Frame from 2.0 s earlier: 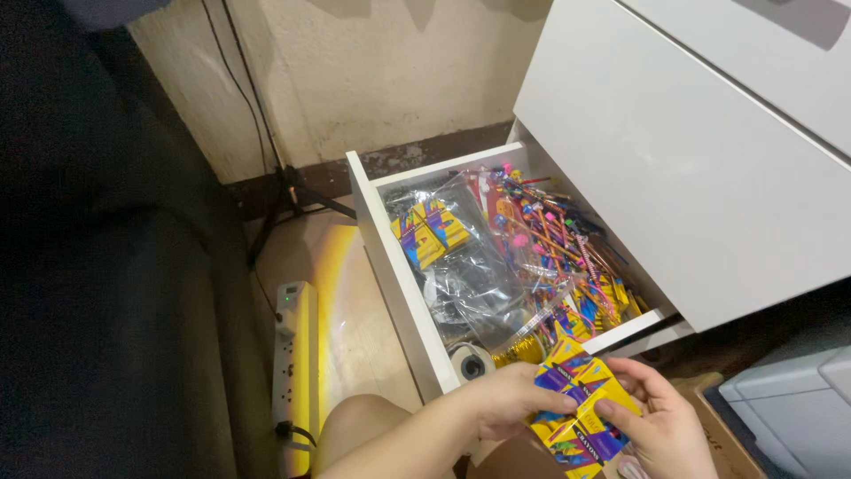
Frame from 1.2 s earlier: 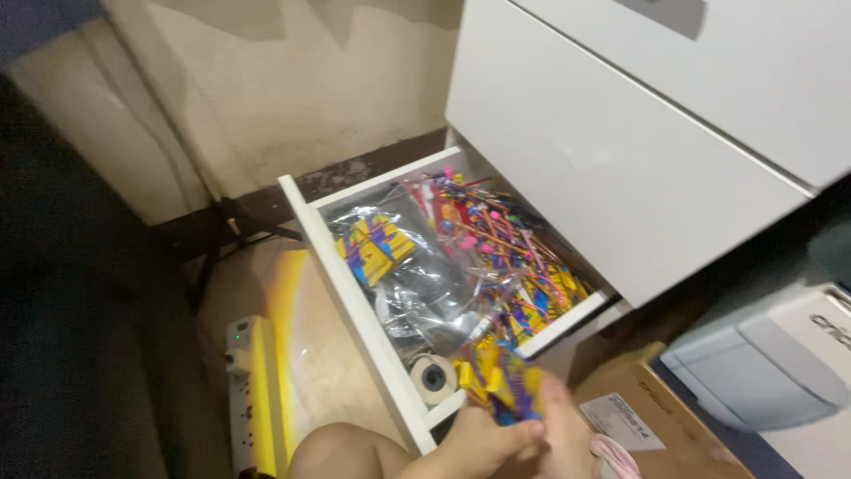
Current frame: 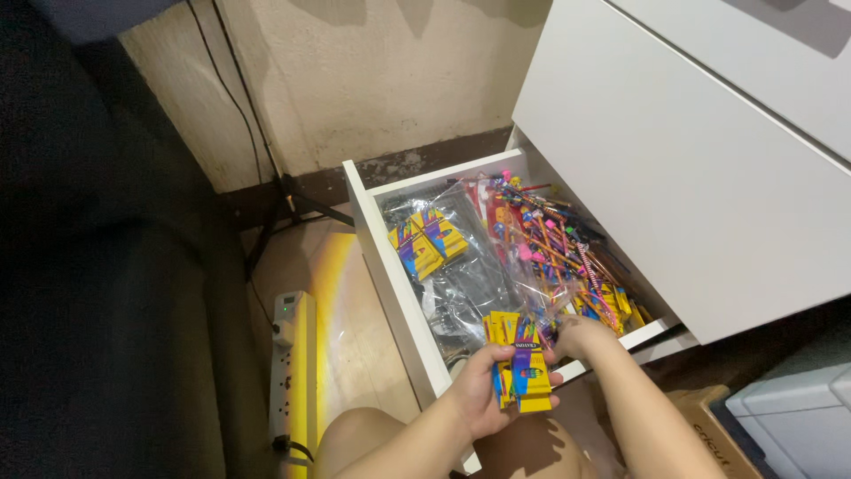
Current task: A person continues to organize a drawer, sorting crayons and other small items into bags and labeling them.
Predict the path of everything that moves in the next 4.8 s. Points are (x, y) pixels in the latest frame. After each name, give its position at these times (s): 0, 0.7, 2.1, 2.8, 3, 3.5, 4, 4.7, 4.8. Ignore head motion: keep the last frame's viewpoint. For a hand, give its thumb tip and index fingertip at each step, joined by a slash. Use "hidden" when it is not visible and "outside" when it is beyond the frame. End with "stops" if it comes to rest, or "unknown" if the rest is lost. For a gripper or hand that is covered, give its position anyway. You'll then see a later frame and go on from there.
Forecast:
clear plastic bag: (469, 273) (469, 273) (463, 260) (481, 258) (485, 248) (485, 269) (481, 269) (473, 271) (473, 268)
stack of yellow crayon boxes: (520, 362) (527, 367) (493, 240) (486, 223) (481, 218) (499, 254) (495, 251) (487, 238) (487, 238)
small bunch of yellow crayon boxes: (558, 333) (626, 386) hidden hidden hidden hidden hidden hidden hidden
left hand: (516, 360)/(550, 357) (542, 364)/(546, 362) (540, 276)/(539, 276) (582, 285)/(578, 297) (584, 304)/(575, 299) (459, 281)/(425, 272) (527, 324)/(528, 282) (528, 322)/(546, 290) (524, 323)/(540, 293)
right hand: (552, 369)/(558, 337) (628, 373)/(628, 344) (527, 277)/(521, 257) (490, 242)/(497, 229) (493, 242)/(499, 220) (511, 263)/(500, 260) (518, 297)/(507, 271) (512, 267)/(516, 253) (501, 260)/(509, 251)

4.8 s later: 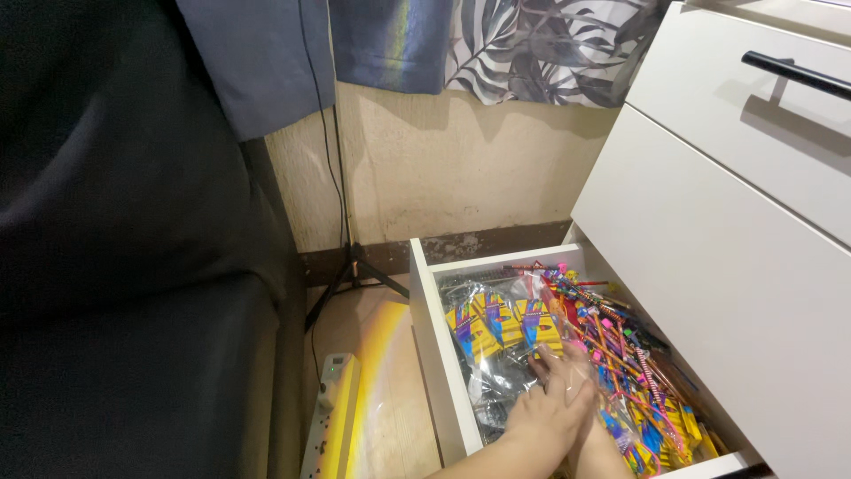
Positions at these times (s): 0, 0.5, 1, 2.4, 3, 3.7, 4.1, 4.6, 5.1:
clear plastic bag: (521, 354) (523, 348) (528, 358) (530, 354) (524, 362) (541, 371) (533, 352) (534, 359) (518, 370)
stack of yellow crayon boxes: (539, 326) (526, 307) (533, 302) (534, 295) (521, 296) (542, 303) (535, 324) stops
yellow crayon box: hidden hidden hidden hidden hidden hidden hidden (620, 449) (629, 382)
left hand: (572, 420)/(591, 391) (591, 440)/(577, 407) (519, 333)/(498, 303) (520, 286)/(508, 287) (516, 280)/(492, 283) (551, 325)/(551, 297) outside/(623, 435) (570, 435)/(590, 410) (629, 436)/(584, 378)
right hand: (551, 351)/(559, 343) (538, 342)/(541, 337) (517, 343)/(543, 326) (544, 341)/(555, 329) (518, 338)/(527, 317) (626, 442)/(610, 422) (626, 474)/(629, 447) (619, 475)/(615, 448) (664, 416)/(655, 397)

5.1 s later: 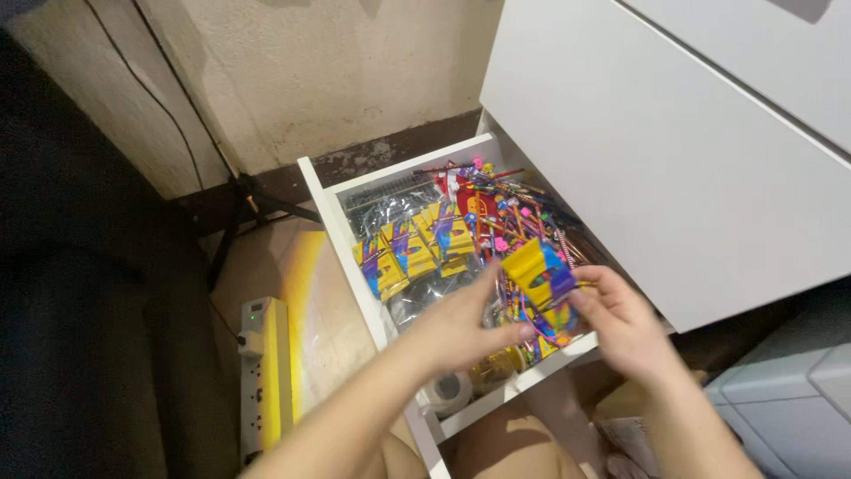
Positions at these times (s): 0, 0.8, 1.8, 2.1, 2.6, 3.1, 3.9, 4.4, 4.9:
yellow crayon box: (540, 275) (461, 300) (463, 289) (488, 314) (466, 302) (464, 301) (478, 293) (452, 274) hidden
yellow crayon box: hidden (519, 320) (540, 289) (502, 285) (461, 273) (455, 273) (480, 281) (481, 272) (474, 288)
bundle of yellow crayon boxes: hidden hidden hidden hidden (524, 330) (518, 330) (556, 305) (523, 302) (517, 300)
left hand: (534, 340)/(493, 284) (450, 293)/(472, 295) (454, 291)/(466, 288) (492, 307)/(493, 291) (455, 293)/(458, 282) (454, 292)/(456, 282) (486, 315)/(501, 307) (476, 303)/(475, 291) (481, 314)/(491, 309)
right hand: (572, 301)/(565, 284) (505, 340)/(515, 325) (545, 300)/(551, 291) (520, 293)/(520, 274) (527, 319)/(529, 323) (517, 359)/(536, 329) (570, 324)/(556, 296) (534, 313)/(517, 293) (535, 307)/(516, 293)

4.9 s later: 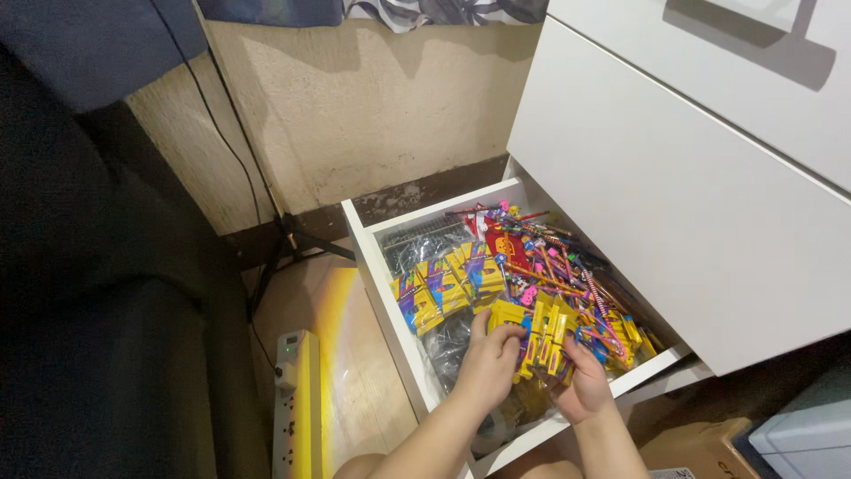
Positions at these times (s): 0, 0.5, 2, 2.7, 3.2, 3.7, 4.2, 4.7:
bundle of yellow crayon boxes: (549, 337) (553, 344) (582, 396) (590, 422) outside outside (598, 478) (569, 407)
left hand: (517, 348)/(526, 344) (516, 347)/(506, 313) (631, 456)/(543, 368) (585, 449)/(558, 383) outside outside (474, 400)/(482, 376) (516, 391)/(511, 384)
right hand: (567, 344)/(547, 330) (568, 347)/(553, 327) (608, 426)/(589, 391) (615, 438)/(616, 406) outside outside outside (577, 435)/(579, 412)

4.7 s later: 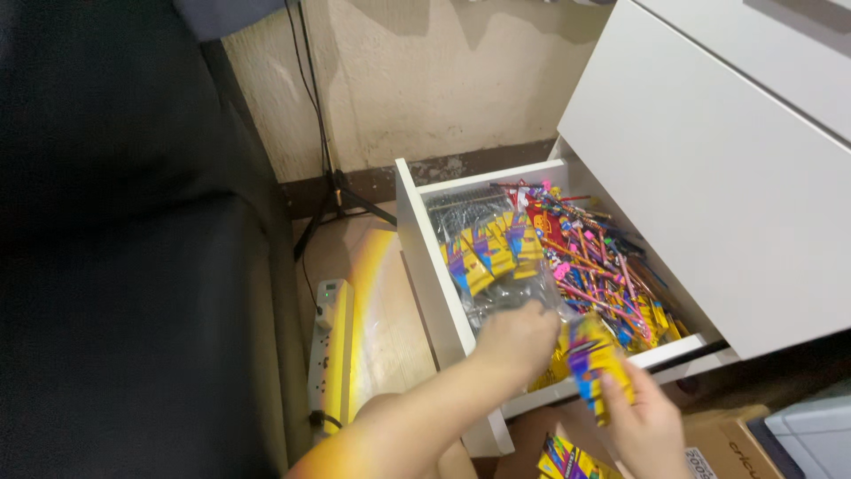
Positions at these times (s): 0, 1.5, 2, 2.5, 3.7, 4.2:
clear plastic bag: (512, 282) (522, 305) (518, 305) (511, 300) (524, 302) (514, 306)
stack of yellow crayon boxes: (520, 239) (528, 256) stops
bundle of yellow crayon boxes: (596, 366) (525, 313) (515, 274) (512, 270) hidden hidden
small stack of yellow crayon boxes: (569, 460) hidden hidden hidden outside (625, 468)
left hand: (549, 343)/(544, 338) (578, 391)/(602, 358) (585, 396)/(604, 360) (580, 383)/(599, 348) (562, 407)/(569, 378) (562, 433)/(574, 354)
right hand: (602, 389)/(604, 373) (534, 317)/(543, 311) (540, 280)/(535, 276) (561, 301)/(526, 291) outside outside/(624, 452)

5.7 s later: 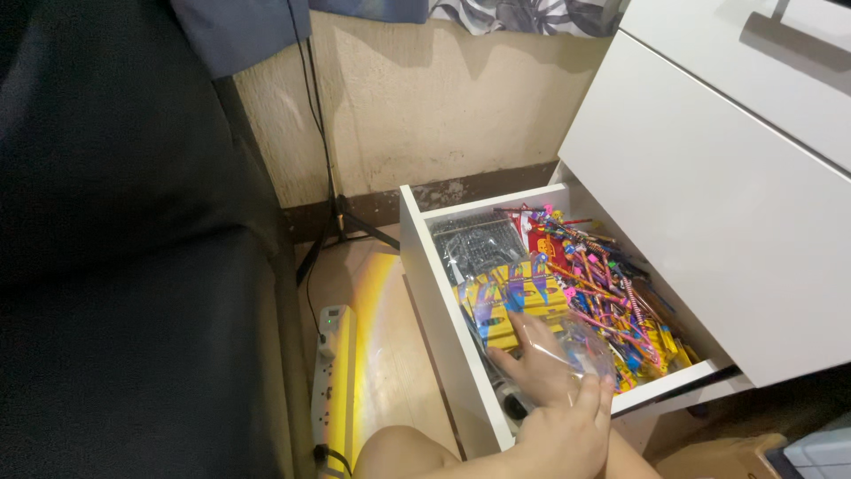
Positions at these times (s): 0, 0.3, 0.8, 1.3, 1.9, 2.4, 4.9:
flat yellow crayon box: hidden hidden hidden hidden outside (619, 444) hidden
left hand: (595, 431)/(609, 386) (599, 430)/(610, 387) (591, 424)/(605, 383) (591, 428)/(604, 387) (575, 447)/(594, 402) (583, 464)/(606, 387) (587, 445)/(575, 451)
right hand: (493, 356)/(510, 319) (499, 344)/(512, 322) (507, 327)/(513, 319) (513, 333)/(510, 328) outside (625, 468)/(629, 440) (634, 353)/(650, 321)

